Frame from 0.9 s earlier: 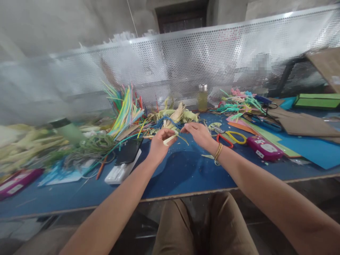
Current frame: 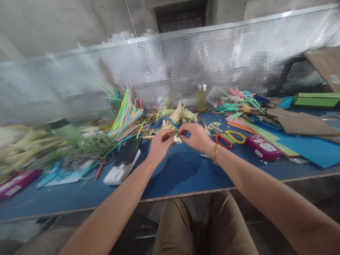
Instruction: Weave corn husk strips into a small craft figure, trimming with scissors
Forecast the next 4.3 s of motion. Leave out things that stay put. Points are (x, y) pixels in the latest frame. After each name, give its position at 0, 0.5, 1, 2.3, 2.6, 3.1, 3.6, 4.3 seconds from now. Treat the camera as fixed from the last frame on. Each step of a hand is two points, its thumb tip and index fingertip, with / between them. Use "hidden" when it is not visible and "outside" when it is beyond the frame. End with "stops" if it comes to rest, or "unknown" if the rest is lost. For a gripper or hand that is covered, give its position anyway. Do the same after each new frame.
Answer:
woven corn husk strip figure: (177, 137) (179, 138) (181, 141) (177, 142) (181, 141) (178, 139) (178, 144) (176, 141)
left hand: (178, 136)/(177, 133) (177, 136)/(176, 137) (177, 141)/(178, 141) (172, 139)/(173, 143) (177, 139)/(179, 139) (175, 139)/(176, 141) (175, 144)/(177, 144) (174, 141)/(175, 141)

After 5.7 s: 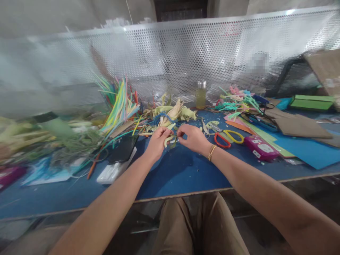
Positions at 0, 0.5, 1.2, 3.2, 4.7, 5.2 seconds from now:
woven corn husk strip figure: (173, 138) (173, 135) (173, 129) (171, 139) (182, 143) (179, 140)
left hand: (172, 130)/(171, 134) (167, 126)/(168, 133) (174, 133)/(173, 132) (176, 139)/(173, 138) (182, 141)/(181, 142) (182, 140)/(176, 142)
right hand: (181, 138)/(180, 138) (176, 135)/(178, 133) (181, 126)/(178, 129) (179, 135)/(179, 136) (175, 132)/(178, 134) (176, 129)/(179, 132)

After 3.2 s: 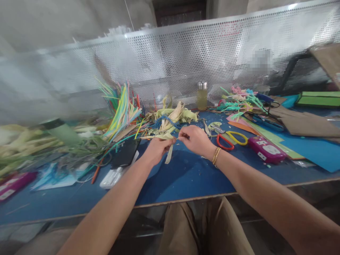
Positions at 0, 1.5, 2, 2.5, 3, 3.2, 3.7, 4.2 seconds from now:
woven corn husk strip figure: (172, 142) (183, 146) (180, 143) (181, 146) (175, 139) (176, 139) (177, 141) (174, 139)
left hand: (177, 142)/(174, 141) (183, 144)/(182, 146) (183, 143)/(177, 145) (185, 147)/(178, 148) (174, 135)/(174, 138) (175, 135)/(176, 137) (179, 141)/(177, 141) (175, 136)/(171, 133)
right hand: (180, 138)/(180, 139) (176, 135)/(179, 137) (177, 132)/(180, 135) (178, 130)/(181, 134) (178, 137)/(180, 140) (179, 135)/(179, 137) (179, 136)/(180, 138) (177, 139)/(180, 138)

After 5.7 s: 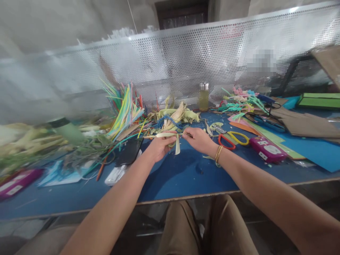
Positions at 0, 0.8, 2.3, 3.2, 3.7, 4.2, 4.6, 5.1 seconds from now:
woven corn husk strip figure: (176, 138) (175, 136) (176, 135) (174, 143) (176, 139) (179, 134) (179, 132) (176, 136)
left hand: (178, 139)/(175, 134) (177, 136)/(176, 137) (179, 135)/(176, 134) (176, 134)/(172, 137) (177, 133)/(173, 133) (179, 134)/(177, 134) (180, 135)/(176, 135) (175, 132)/(170, 134)
right hand: (184, 135)/(185, 139) (182, 137)/(182, 140) (182, 135)/(180, 136) (177, 141)/(174, 144) (175, 139)/(178, 141) (183, 130)/(186, 133) (180, 133)/(185, 135) (179, 136)/(177, 138)

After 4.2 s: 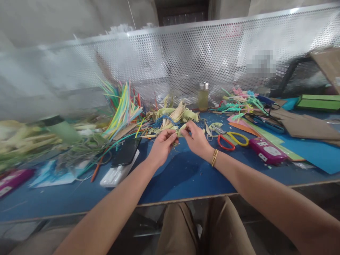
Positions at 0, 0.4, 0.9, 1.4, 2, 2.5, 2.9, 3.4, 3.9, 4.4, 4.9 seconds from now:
left hand: (178, 134)/(175, 134) (179, 135)/(174, 135) (174, 132)/(169, 134) (178, 137)/(176, 134) (175, 136)/(172, 133) (173, 136)/(167, 134) (178, 140)/(173, 138) (178, 137)/(172, 135) (177, 136)/(174, 134) (178, 138)/(175, 136) (177, 137)/(174, 137)
right hand: (182, 130)/(185, 133) (179, 133)/(184, 135) (178, 136)/(176, 139) (179, 134)/(178, 136) (186, 127)/(180, 131) (178, 139)/(174, 136) (176, 138)/(175, 141) (178, 135)/(179, 136) (179, 135)/(181, 140) stops

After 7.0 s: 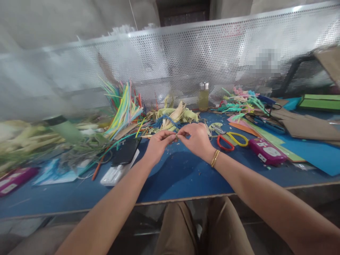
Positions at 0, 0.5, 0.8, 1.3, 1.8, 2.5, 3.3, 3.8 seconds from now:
woven corn husk strip figure: (176, 135) (176, 134) (178, 130) (181, 135) (182, 138) (180, 134) (179, 128) (180, 129)
left hand: (178, 138)/(176, 136) (176, 136)/(173, 136) (173, 134)/(170, 135) (179, 137)/(176, 139) (181, 139)/(178, 141) (178, 136)/(175, 138) (169, 132)/(166, 133) (170, 130)/(173, 130)
right hand: (180, 136)/(179, 138) (180, 131)/(179, 132) (185, 123)/(185, 129) (189, 122)/(188, 127) (189, 124)/(189, 131) (187, 123)/(188, 132) (196, 123)/(195, 126) unknown

